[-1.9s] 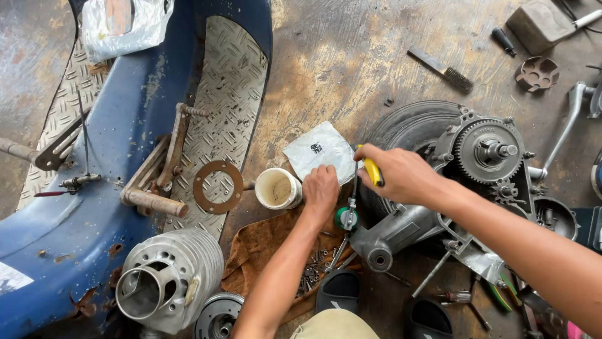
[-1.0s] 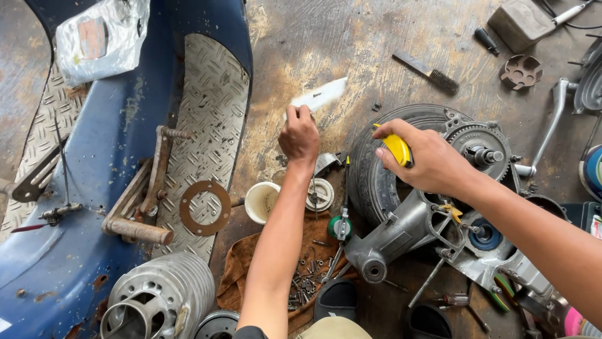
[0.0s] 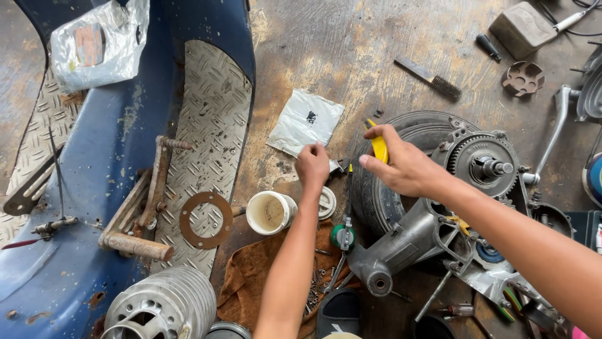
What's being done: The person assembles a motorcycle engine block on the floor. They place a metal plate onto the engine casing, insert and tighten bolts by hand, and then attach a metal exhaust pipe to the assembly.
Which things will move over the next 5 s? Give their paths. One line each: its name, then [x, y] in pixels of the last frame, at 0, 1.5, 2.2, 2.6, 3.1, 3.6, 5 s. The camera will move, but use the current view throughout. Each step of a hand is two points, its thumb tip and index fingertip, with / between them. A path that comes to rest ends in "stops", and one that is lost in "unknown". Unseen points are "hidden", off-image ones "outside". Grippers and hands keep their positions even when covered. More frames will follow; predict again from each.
yellow utility knife: [379, 145] [319, 133] [302, 145] stops
left hand: [324, 146]/[327, 153] [314, 134]/[309, 131] [354, 142]/[346, 113] [383, 144]/[389, 147] [422, 169]/[415, 180] [423, 184]/[398, 183] [496, 201]/[479, 202]
right hand: [370, 162]/[373, 137] [369, 153]/[367, 131] [403, 139]/[405, 118] [481, 158]/[482, 138] [516, 181]/[516, 160] [569, 224]/[577, 200] [587, 296]/[601, 262]

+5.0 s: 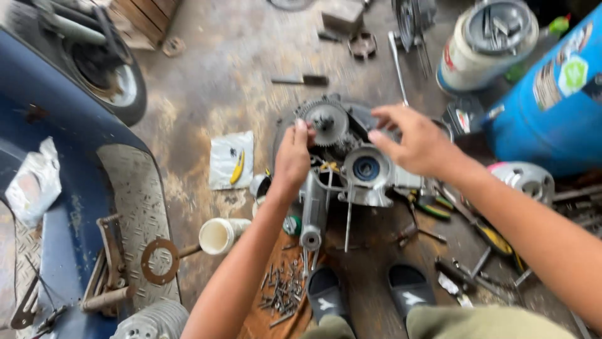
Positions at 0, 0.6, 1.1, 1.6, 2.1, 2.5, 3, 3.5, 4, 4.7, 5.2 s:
left hand: [301, 121]/[314, 129] [297, 140]/[282, 148] [307, 141]/[291, 148] [302, 141]/[289, 152] [289, 138]/[285, 154] [302, 153]/[282, 151] [308, 153]/[283, 151] [289, 146]/[278, 153] [278, 149]/[267, 154] [260, 151]/[282, 171] [229, 142]/[244, 142]
right hand: [375, 139]/[372, 116] [390, 147]/[389, 124] [422, 157]/[418, 131] [361, 139]/[358, 120] [354, 139]/[349, 119] [375, 167]/[370, 143] [393, 171]/[392, 140] [380, 160]/[378, 135] [378, 162]/[376, 133] [396, 163]/[396, 142] [414, 136]/[408, 135]

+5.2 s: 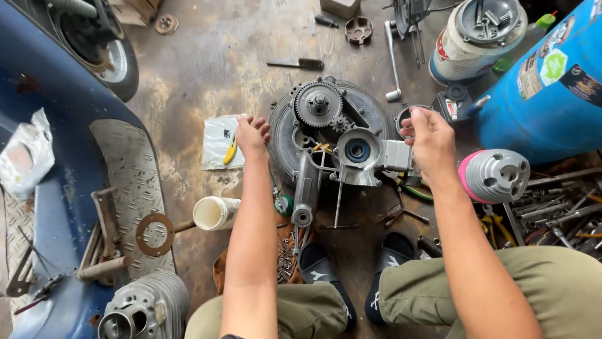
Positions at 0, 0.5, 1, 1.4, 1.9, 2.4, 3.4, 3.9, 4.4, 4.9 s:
left hand: [236, 115]/[250, 117] [242, 112]/[258, 114] [252, 126]/[272, 126] [253, 126]/[271, 124] [255, 127]/[270, 125] [254, 129]/[265, 129] [260, 128]/[272, 128] stops
right hand: [415, 112]/[410, 112] [376, 129]/[382, 137] [368, 157]/[377, 156] [365, 160]/[378, 160] [362, 161]/[371, 157] [368, 160]/[378, 160] [368, 162]/[372, 158] [369, 160]/[372, 158] [370, 160]/[378, 161] [368, 161]/[376, 161]

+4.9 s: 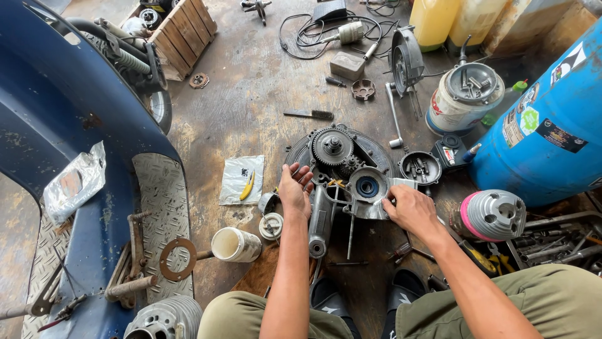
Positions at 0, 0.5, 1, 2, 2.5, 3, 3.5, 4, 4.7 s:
right hand: [385, 200]/[392, 200] [386, 199]/[397, 200] [398, 206]/[399, 200] [346, 183]/[361, 185] [360, 197]/[365, 191] [391, 172]/[392, 156] [385, 166]/[390, 167] [385, 169]/[385, 165] [373, 201]/[380, 185]

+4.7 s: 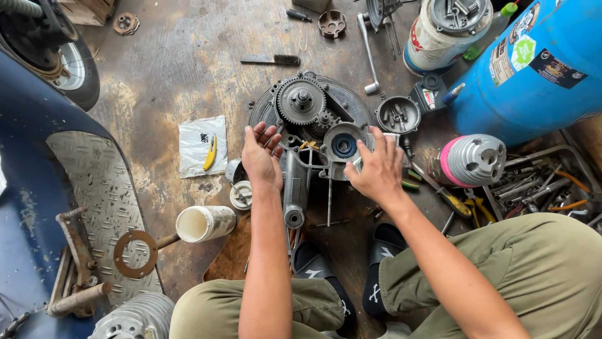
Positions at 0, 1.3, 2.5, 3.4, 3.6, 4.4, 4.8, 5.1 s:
left hand: [245, 126]/[261, 125] [243, 126]/[257, 122] [267, 137]/[300, 146] [316, 180]/[356, 183] [322, 185]/[352, 185] [319, 186]/[345, 190] [339, 193]/[348, 196] [338, 194]/[347, 198]
right hand: [352, 163]/[358, 145] [350, 200]/[346, 175] [349, 192]/[353, 201] [348, 189]/[343, 190] [351, 189]/[344, 197] [343, 196]/[337, 199] [357, 194]/[346, 210] [367, 188]/[352, 195]

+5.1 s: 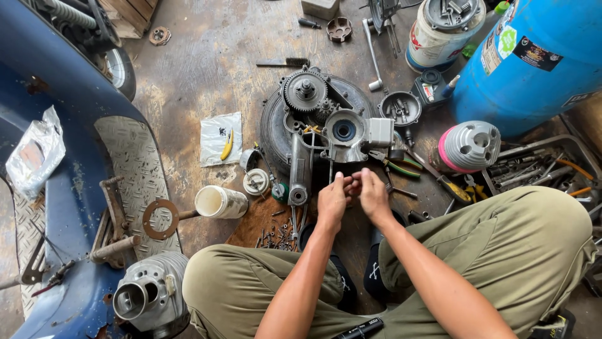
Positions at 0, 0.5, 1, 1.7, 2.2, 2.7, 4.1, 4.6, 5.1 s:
left hand: [340, 171]/[350, 178] [349, 167]/[363, 184] [370, 182]/[363, 192] [248, 136]/[263, 137] [296, 163]/[292, 160] [308, 156]/[312, 162] [322, 167]/[323, 157] stops
right hand: [367, 169]/[355, 177] [346, 170]/[336, 173] [365, 165]/[352, 171] [364, 176]/[359, 168] [359, 179]/[352, 180] [360, 184]/[354, 180] [330, 157]/[332, 152] [335, 162]/[334, 151] [331, 157]/[336, 153]

